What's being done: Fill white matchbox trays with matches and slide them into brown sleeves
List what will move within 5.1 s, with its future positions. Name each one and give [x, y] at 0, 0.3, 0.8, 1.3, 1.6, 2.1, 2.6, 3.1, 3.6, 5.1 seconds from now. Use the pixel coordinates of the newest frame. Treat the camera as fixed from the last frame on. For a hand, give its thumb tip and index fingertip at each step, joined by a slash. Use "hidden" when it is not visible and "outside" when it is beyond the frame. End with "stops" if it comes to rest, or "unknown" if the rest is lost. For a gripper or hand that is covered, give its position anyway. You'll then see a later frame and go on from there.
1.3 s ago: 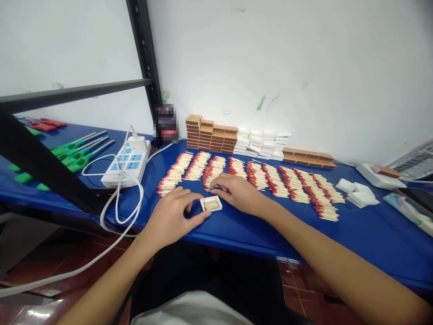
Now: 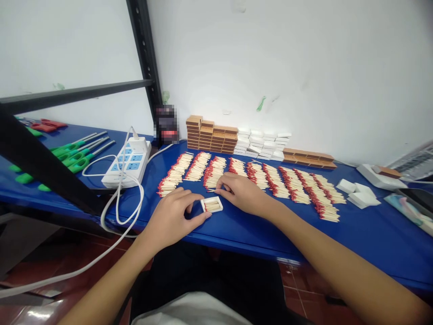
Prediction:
red-tipped match: hidden hidden hidden hidden hidden hidden hidden hidden [211, 189] [210, 202]
right hand: [217, 190]/[219, 192] [219, 189]/[221, 192] [222, 191]/[224, 194] [221, 191]/[224, 195] [222, 190]/[225, 195] [221, 193]/[224, 196] [221, 193]/[224, 198] [214, 193]/[212, 195] [215, 189]/[215, 190] [216, 201]/[219, 204]

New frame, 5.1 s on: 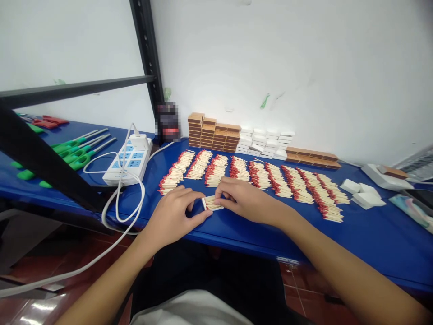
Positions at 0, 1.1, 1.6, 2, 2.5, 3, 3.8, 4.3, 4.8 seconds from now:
red-tipped match: hidden hidden [216, 189] [216, 191] [213, 202] hidden hidden hidden hidden
right hand: [217, 200]/[221, 203] [218, 186]/[218, 187] [219, 186]/[221, 189] [219, 189]/[221, 192] [219, 197]/[220, 201] [217, 188]/[214, 188] [222, 187]/[222, 191] [216, 197]/[215, 201] [217, 189]/[218, 190]

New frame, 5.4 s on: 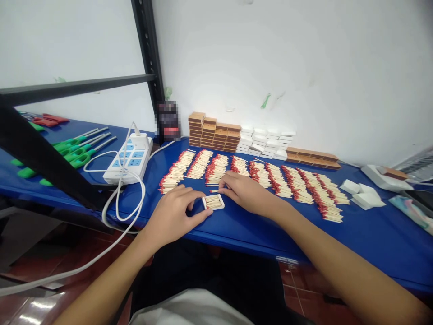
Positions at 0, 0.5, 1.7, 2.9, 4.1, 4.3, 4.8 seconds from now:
red-tipped match: [215, 191] [212, 200] hidden hidden hidden hidden hidden
right hand: [221, 189]/[222, 192] [218, 196]/[220, 201] [217, 186]/[216, 188] [222, 197]/[225, 200] [209, 206]/[215, 204] [209, 204]/[216, 203] [218, 186]/[217, 187]

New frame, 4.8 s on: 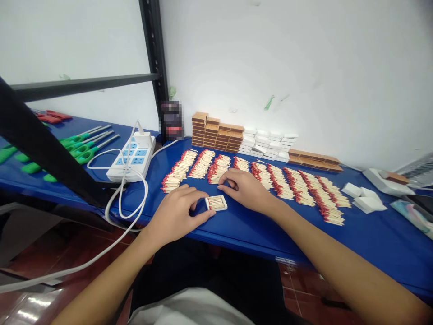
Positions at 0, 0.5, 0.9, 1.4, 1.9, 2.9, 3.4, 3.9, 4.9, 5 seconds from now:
red-tipped match: hidden [216, 189] [216, 189] [216, 201] hidden hidden hidden hidden hidden hidden
red-tipped match: hidden hidden hidden hidden hidden [212, 186] [211, 188] [214, 198] hidden hidden
right hand: [220, 186]/[220, 187] [222, 187]/[224, 190] [221, 188]/[222, 191] [223, 199]/[226, 203] [220, 190]/[218, 191] [218, 188]/[215, 190] [216, 188]/[217, 190] [223, 196]/[223, 200] [223, 195]/[226, 198] [224, 194]/[227, 198]

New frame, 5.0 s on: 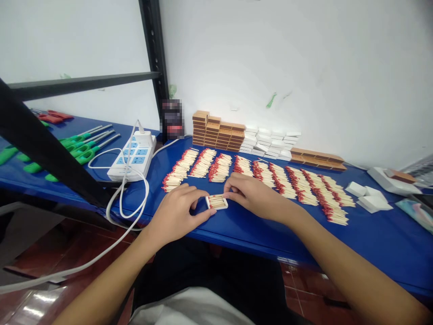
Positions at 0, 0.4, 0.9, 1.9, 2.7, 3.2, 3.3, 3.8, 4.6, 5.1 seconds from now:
right hand: [225, 193]/[228, 197] [225, 201]/[225, 204] [224, 201]/[225, 206] [225, 200]/[230, 202] [225, 182]/[223, 184] [224, 184]/[225, 186] [225, 184]/[226, 186] [227, 189]/[230, 191] [228, 185]/[228, 189] [230, 185]/[230, 190]

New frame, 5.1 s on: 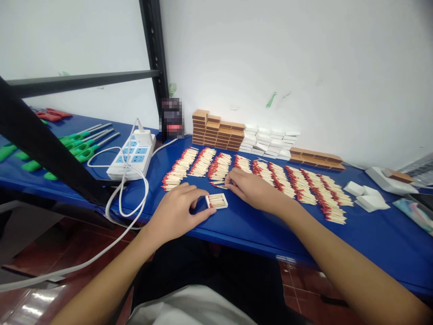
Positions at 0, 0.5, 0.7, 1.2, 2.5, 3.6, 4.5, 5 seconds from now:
white matchbox tray: [217, 200] [216, 201] [216, 201] [216, 202] [216, 202] [216, 202] [223, 191] [232, 175]
red-tipped match: [220, 187] [217, 199] hidden hidden hidden hidden hidden hidden
left hand: [213, 209]/[210, 201] [214, 209]/[209, 201] [213, 209]/[208, 201] [214, 210]/[208, 202] [213, 210]/[208, 202] [213, 209]/[208, 203] [204, 114]/[192, 109] [210, 109]/[191, 120]
right hand: [229, 184]/[229, 189] [226, 201]/[229, 205] [226, 201]/[228, 206] [222, 200]/[225, 205] [219, 202]/[223, 207] [225, 212]/[227, 198] [229, 203]/[230, 190] [236, 186]/[241, 177]

